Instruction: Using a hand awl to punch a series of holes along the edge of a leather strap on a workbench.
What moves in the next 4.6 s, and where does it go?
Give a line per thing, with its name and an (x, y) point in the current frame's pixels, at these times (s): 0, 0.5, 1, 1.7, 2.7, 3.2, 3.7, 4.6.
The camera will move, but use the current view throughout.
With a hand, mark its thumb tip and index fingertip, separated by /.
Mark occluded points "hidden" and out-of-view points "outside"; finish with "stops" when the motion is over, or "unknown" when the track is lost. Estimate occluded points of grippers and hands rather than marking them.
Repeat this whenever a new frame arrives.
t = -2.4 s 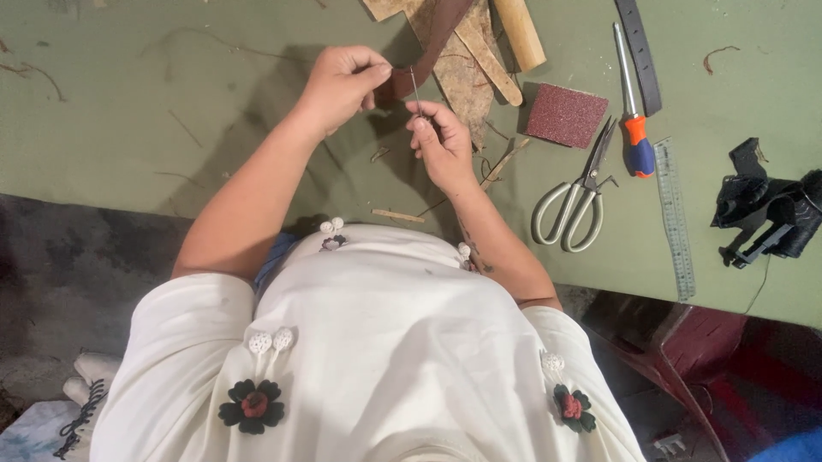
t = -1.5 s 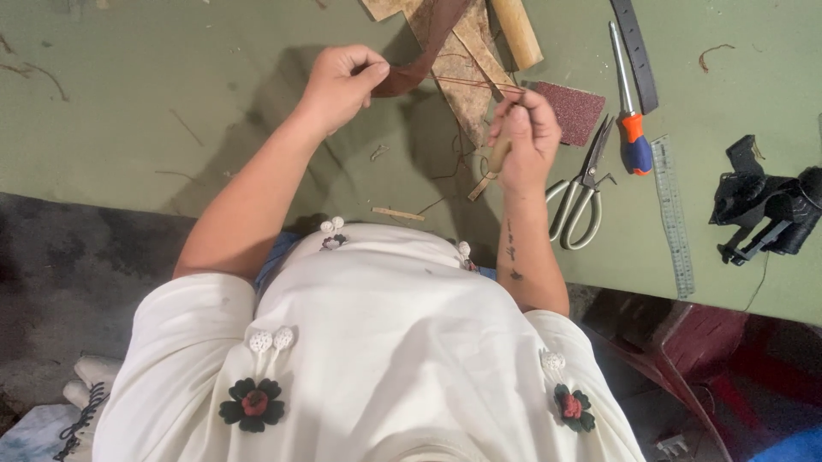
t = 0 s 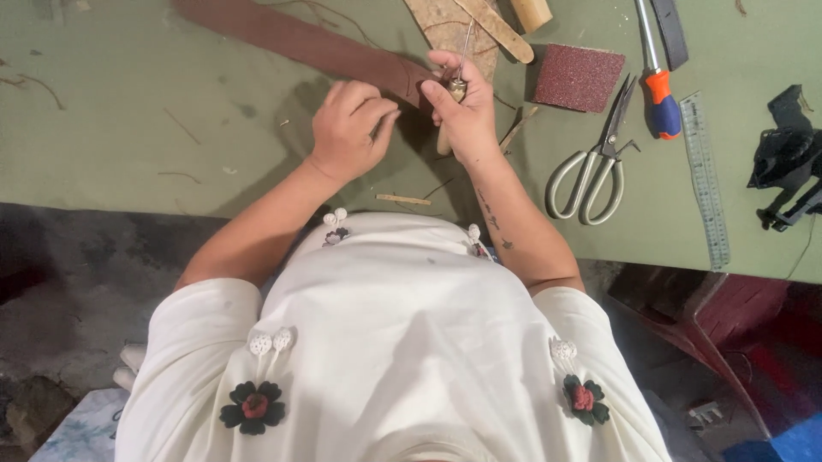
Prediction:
brown leather strap: (308, 45) (297, 45) (289, 42) (286, 42) (282, 39) (289, 38) (295, 49) (290, 59)
wooden-handled awl: (456, 92) (457, 91) (442, 126) (417, 130) (418, 117) (414, 106) stops
left hand: (391, 103)/(393, 109) (398, 84)/(411, 91) (380, 71)/(390, 76) (374, 68)/(380, 75) (386, 73)/(386, 70) (396, 55)/(398, 53) (399, 63)/(400, 64) (362, 71)/(374, 76)
right hand: (425, 82)/(432, 58) (426, 82)/(433, 57) (442, 127)/(429, 97) (411, 139)/(408, 116) (411, 124)/(410, 93) (409, 113)/(409, 85) (405, 112)/(403, 87) (407, 115)/(401, 96)

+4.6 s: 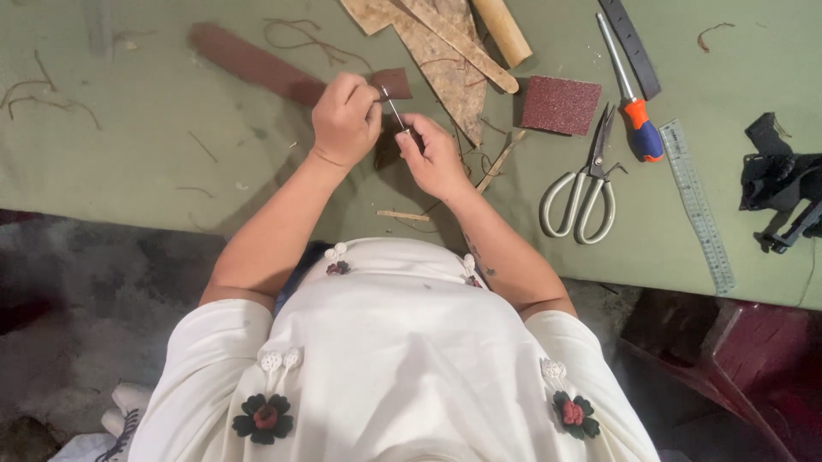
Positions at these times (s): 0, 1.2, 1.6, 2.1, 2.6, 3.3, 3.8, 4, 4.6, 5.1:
brown leather strap: (298, 85) (332, 106) (325, 115) (330, 113) (331, 111) (318, 117) (318, 115) (316, 112) stops
wooden-handled awl: (407, 131) (423, 115) (421, 119) (421, 115) (425, 115) (423, 120) (419, 118) (419, 122) (413, 123) (422, 129)
long brown thread: (308, 41) (306, 32) (401, 53) (302, 32) (306, 40) (313, 41) stops
left hand: (361, 96)/(371, 100) (382, 85)/(392, 75) (396, 63)/(398, 67) (401, 61)/(399, 65) (397, 69)/(396, 70) (409, 101)/(413, 55) (405, 90)/(407, 91) (400, 91)/(403, 92) (388, 77)/(385, 92) (382, 79)/(404, 72)
right hand: (401, 135)/(396, 120) (420, 121)/(418, 93) (414, 125)/(409, 103) (417, 124)/(414, 98) (420, 123)/(419, 97) (419, 125)/(417, 99) (420, 123)/(414, 107) (419, 126)/(412, 110) (412, 128)/(408, 107) (414, 132)/(412, 102)

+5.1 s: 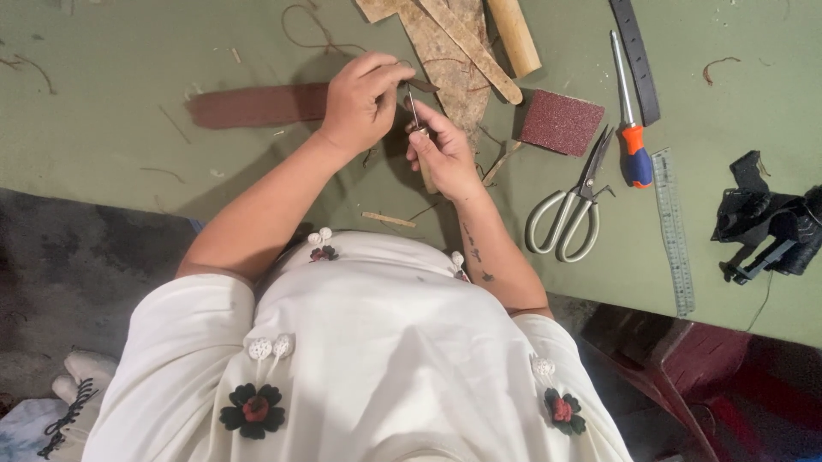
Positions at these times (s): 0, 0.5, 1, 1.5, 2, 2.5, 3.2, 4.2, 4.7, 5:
brown leather strap: (306, 103) (306, 100) (304, 97) (299, 92) (301, 93) (307, 94) (311, 97) (367, 31) (490, 92) (463, 77)
wooden-handled awl: (420, 133) (416, 128) (413, 131) (418, 143) (423, 133) (434, 127) (549, 163) (538, 175) (468, 140) (454, 137)
long brown thread: (313, 31) (313, 31) (313, 31) (313, 31) (313, 31) (310, 30) (485, 123) (413, 103) (396, 65) (396, 65)
left hand: (385, 79)/(410, 75) (404, 69)/(402, 75) (395, 68)/(389, 78) (398, 72)/(388, 84) (400, 89)/(404, 85) (403, 108)/(412, 79) (397, 105)/(399, 90) (369, 22)/(402, 31) (399, 93)/(407, 69) (381, 79)/(380, 88)
right hand: (412, 135)/(413, 103) (408, 133)/(411, 100) (409, 135)/(410, 101) (412, 141)/(412, 96) (414, 133)/(409, 107) (424, 125)/(420, 109) (559, 143)/(565, 119) (569, 137)/(574, 113) (483, 93)/(479, 103) (471, 90)/(465, 90)

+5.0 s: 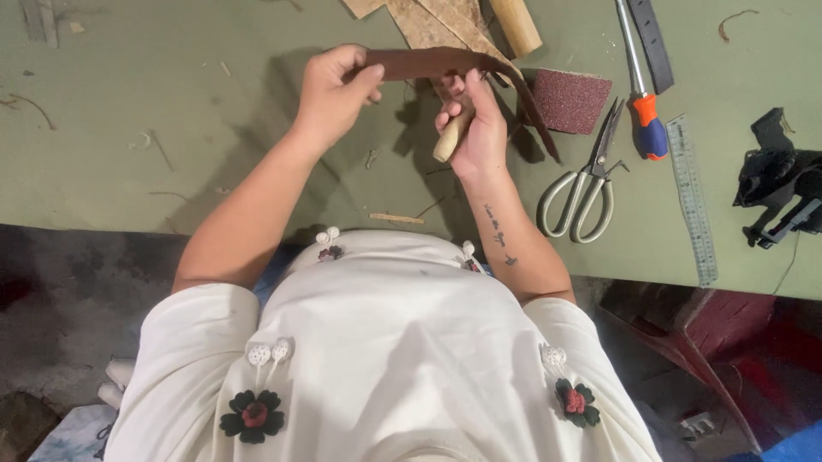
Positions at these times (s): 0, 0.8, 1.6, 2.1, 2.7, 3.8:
brown leather strap: (462, 60) (473, 84) (469, 84) (467, 83) (468, 85) (479, 95)
wooden-handled awl: (459, 124) (403, 126) (401, 118) (400, 122) (398, 116) (403, 130)
left hand: (377, 71)/(376, 81) (368, 64)/(384, 57) (367, 69)/(385, 58) (372, 61)/(379, 60) (373, 65)/(374, 65) (362, 97)/(372, 38)
right hand: (472, 73)/(466, 73) (395, 132)/(401, 83) (392, 125)/(395, 78) (392, 126)/(394, 79) (392, 121)/(391, 77) (397, 135)/(390, 94)

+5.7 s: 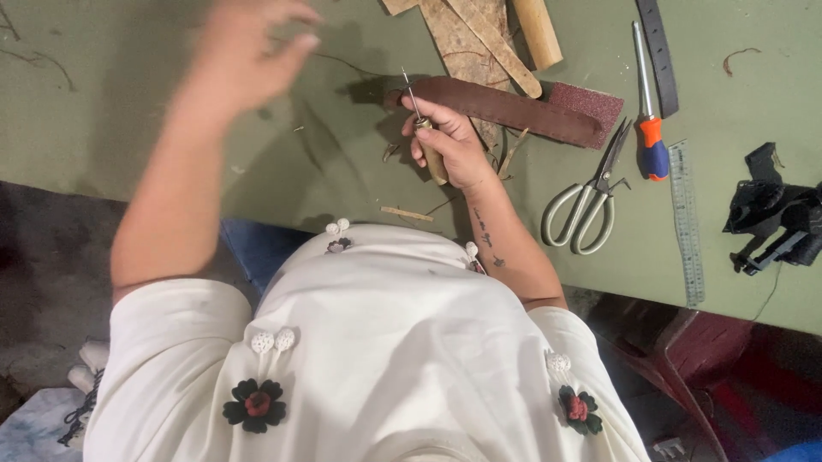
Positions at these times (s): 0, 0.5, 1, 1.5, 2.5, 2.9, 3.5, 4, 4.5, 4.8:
brown leather strap: (495, 105) (494, 103) (497, 101) (498, 100) (497, 97) (499, 98) (500, 88) stops
wooden-handled awl: (424, 127) (419, 127) (420, 122) (422, 121) (417, 119) (417, 122) (423, 122) (429, 114) (431, 111) (456, 108)
long brown thread: (340, 60) (260, 34) (248, 29) (257, 32) (257, 32) (257, 32) (257, 32) (257, 31) (265, 34) (294, 46)
left hand: (337, 53)/(346, 38) (387, 82)/(396, 85) (388, 65)/(391, 71) (398, 90)/(400, 78) (396, 58)/(395, 65) (399, 61)/(395, 74) (406, 56)/(401, 68) (404, 60)/(403, 72) (406, 64)/(402, 77) (405, 65)/(405, 79)
right hand: (417, 132)/(406, 101) (414, 130)/(403, 100) (415, 124)/(407, 93) (417, 122)/(410, 90) (413, 125)/(414, 84) (417, 129)/(412, 87) (418, 131)/(415, 88) (422, 120)/(423, 90) (430, 112)/(422, 88) (455, 108)/(451, 80)

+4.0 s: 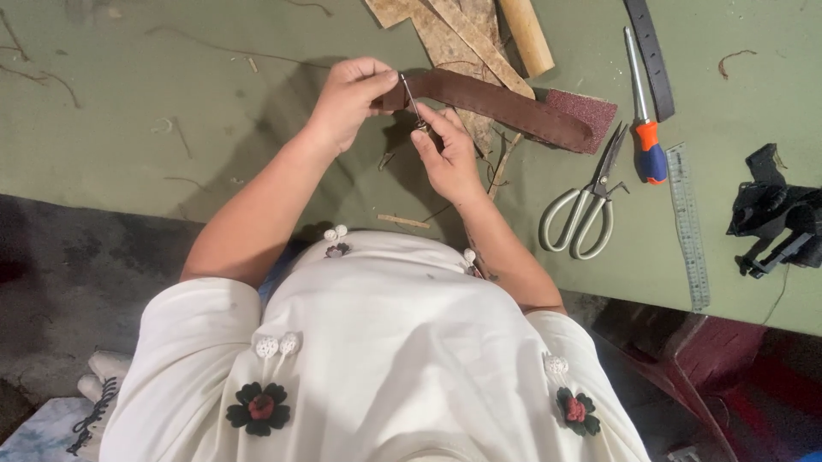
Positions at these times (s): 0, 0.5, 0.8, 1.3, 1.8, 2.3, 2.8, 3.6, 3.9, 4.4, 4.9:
brown leather strap: (485, 99) (485, 99) (487, 100) (488, 101) (404, 73) (308, 42) (313, 43) (297, 48) (284, 54) (279, 49) (284, 46)
wooden-handled awl: (423, 127) (425, 124) (448, 121) (567, 149) (634, 151) (447, 111) (453, 108) (447, 120) (431, 141) (423, 149) (423, 145)
long brown thread: (254, 53) (262, 56) (289, 66) (500, 118) hidden hidden hidden hidden hidden hidden hidden
right hand: (415, 133)/(417, 104) (423, 125)/(415, 102) (447, 121)/(442, 94) (584, 134)/(591, 105) (656, 141)/(670, 115) (425, 105)/(433, 73) (429, 101)/(436, 79) (436, 120)/(444, 86) (423, 146)/(430, 114) (416, 153)/(418, 126) (416, 151)/(421, 122)

